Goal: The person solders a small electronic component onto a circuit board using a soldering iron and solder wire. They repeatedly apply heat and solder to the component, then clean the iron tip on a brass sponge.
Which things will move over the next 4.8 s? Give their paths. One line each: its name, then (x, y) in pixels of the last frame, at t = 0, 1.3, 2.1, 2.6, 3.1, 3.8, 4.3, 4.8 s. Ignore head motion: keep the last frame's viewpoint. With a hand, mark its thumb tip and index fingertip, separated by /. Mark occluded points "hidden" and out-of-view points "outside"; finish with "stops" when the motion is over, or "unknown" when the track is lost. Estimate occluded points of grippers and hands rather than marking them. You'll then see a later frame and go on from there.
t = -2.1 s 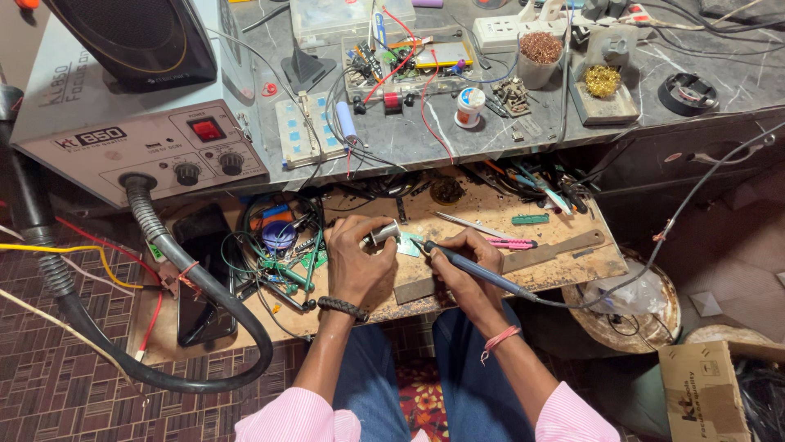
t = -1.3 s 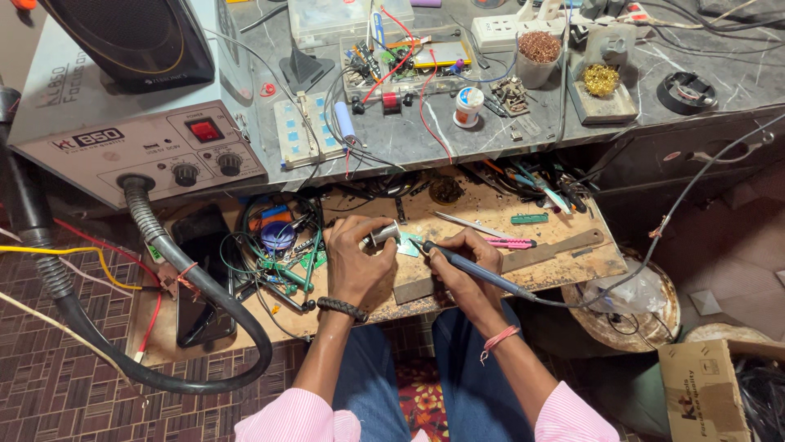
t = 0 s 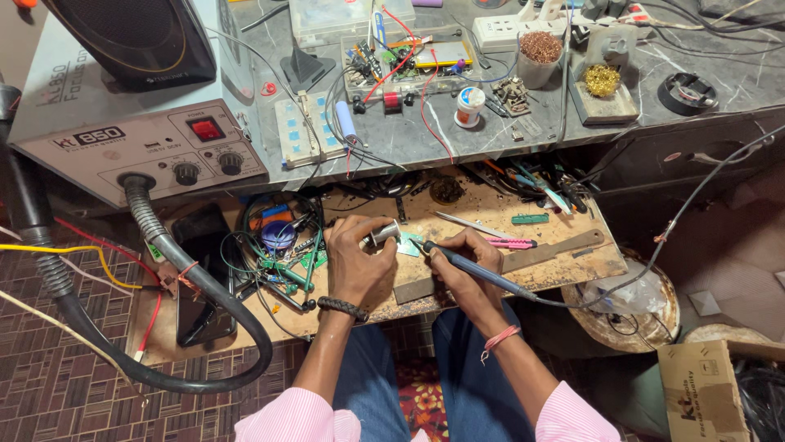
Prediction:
blue-handled soldering iron: (472, 268) (473, 268) (474, 264) (474, 263) (474, 262) (477, 260) (473, 258) (453, 270)
small white spool of solder wire: (383, 233) (383, 233) (385, 232) (386, 230) (385, 230) (373, 228) (377, 223) (403, 235)
left hand: (390, 241)/(389, 224) (392, 240)/(390, 225) (392, 239)/(390, 223) (392, 236)/(388, 221) (392, 237)/(388, 222) (377, 232)/(369, 212) (385, 222)/(384, 214) (408, 244)/(406, 221)
right hand: (433, 250)/(438, 247) (432, 249)/(438, 250) (436, 246)/(441, 247) (436, 246)/(440, 245) (436, 245)/(441, 247) (442, 241)/(445, 236) (441, 234)/(437, 219) (421, 244)/(423, 235)

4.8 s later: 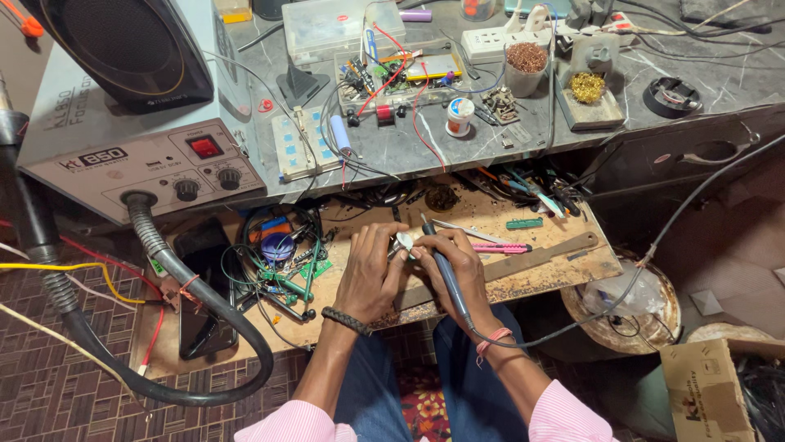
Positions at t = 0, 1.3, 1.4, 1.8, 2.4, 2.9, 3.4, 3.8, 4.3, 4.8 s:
blue-handled soldering iron: (448, 276) (471, 263) (471, 262) (474, 271) (471, 262) (472, 263) (470, 264) (469, 265) (470, 264) (473, 272)
small white spool of solder wire: (397, 243) (382, 238) (382, 238) (384, 241) (381, 232) (379, 233) (389, 236) (378, 229) (390, 232) (389, 233)
left hand: (403, 252)/(400, 230) (389, 245)/(388, 220) (389, 245)/(388, 221) (394, 249)/(394, 224) (388, 239)/(385, 205) (380, 236)/(385, 226) (392, 243)/(394, 229) (377, 240)/(369, 201) (385, 242)/(389, 218) (390, 245)/(389, 221)
right hand: (415, 251)/(417, 242) (438, 246)/(437, 238) (439, 246)/(439, 243) (441, 248)/(443, 247) (438, 239)/(439, 230) (437, 243)/(438, 233) (437, 246)/(435, 241) (435, 247)/(435, 241) (436, 248)/(434, 240) (432, 253)/(441, 252)

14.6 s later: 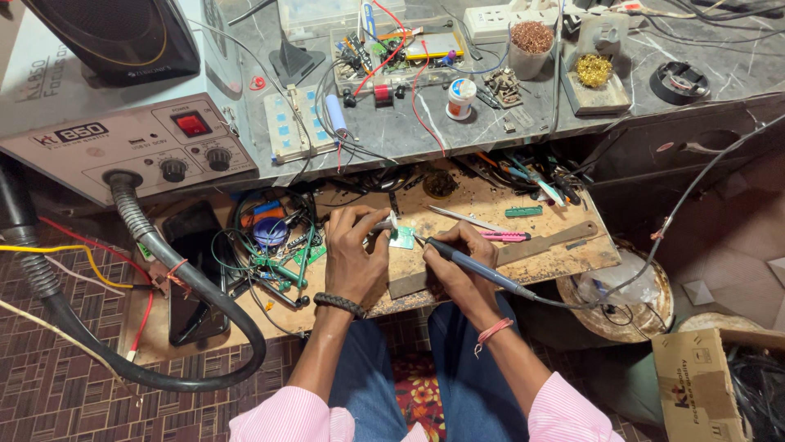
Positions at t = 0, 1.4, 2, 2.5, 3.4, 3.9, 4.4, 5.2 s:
blue-handled soldering iron: (469, 263) (468, 263) (468, 262) (478, 252) (485, 238) stops
small white spool of solder wire: (385, 222) (385, 222) (385, 222) (385, 218) (397, 208) stops
left hand: (385, 233)/(386, 212) (385, 233)/(386, 212) (385, 233)/(385, 212) (383, 231)/(385, 208) (388, 217)/(398, 198) stops
right hand: (427, 247)/(439, 246) (426, 248)/(438, 248) (426, 246)/(440, 246) (430, 235)/(436, 232) (433, 231)/(438, 225) (433, 234)/(438, 234) stops

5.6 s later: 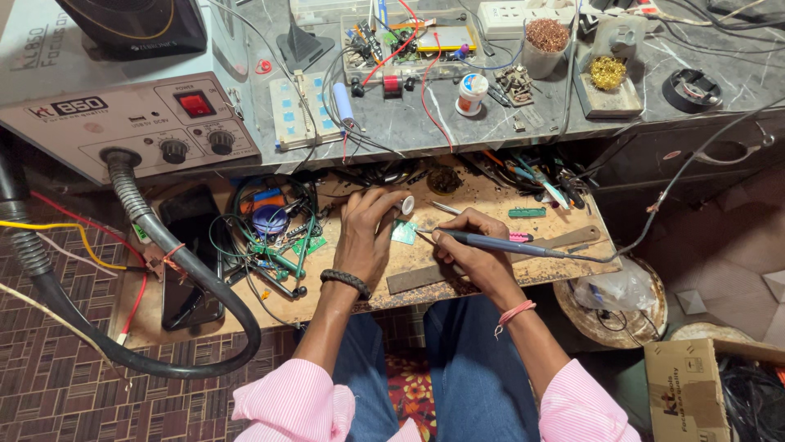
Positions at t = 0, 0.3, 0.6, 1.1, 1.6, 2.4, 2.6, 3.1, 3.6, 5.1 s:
blue-handled soldering iron: (485, 241) (485, 240) (484, 242) (484, 243) (518, 247) (606, 118) (683, 75) (621, 90) (654, 80) (678, 57)
left hand: (392, 215)/(403, 194) (392, 215)/(403, 194) (395, 216)/(405, 196) (396, 215)/(406, 196) (395, 214)/(395, 197) (397, 216)/(397, 199) (396, 218)/(395, 198) (389, 213)/(389, 198) (392, 211)/(389, 190) (389, 212)/(387, 190)
right hand: (436, 233)/(439, 233) (436, 233)/(439, 233) (434, 234)/(439, 234) (435, 232)/(441, 233) (473, 223)/(474, 219) (607, 90)/(618, 83) (620, 64)/(620, 73) (613, 77)/(617, 72) (609, 62)/(616, 65) (620, 51)/(627, 63)

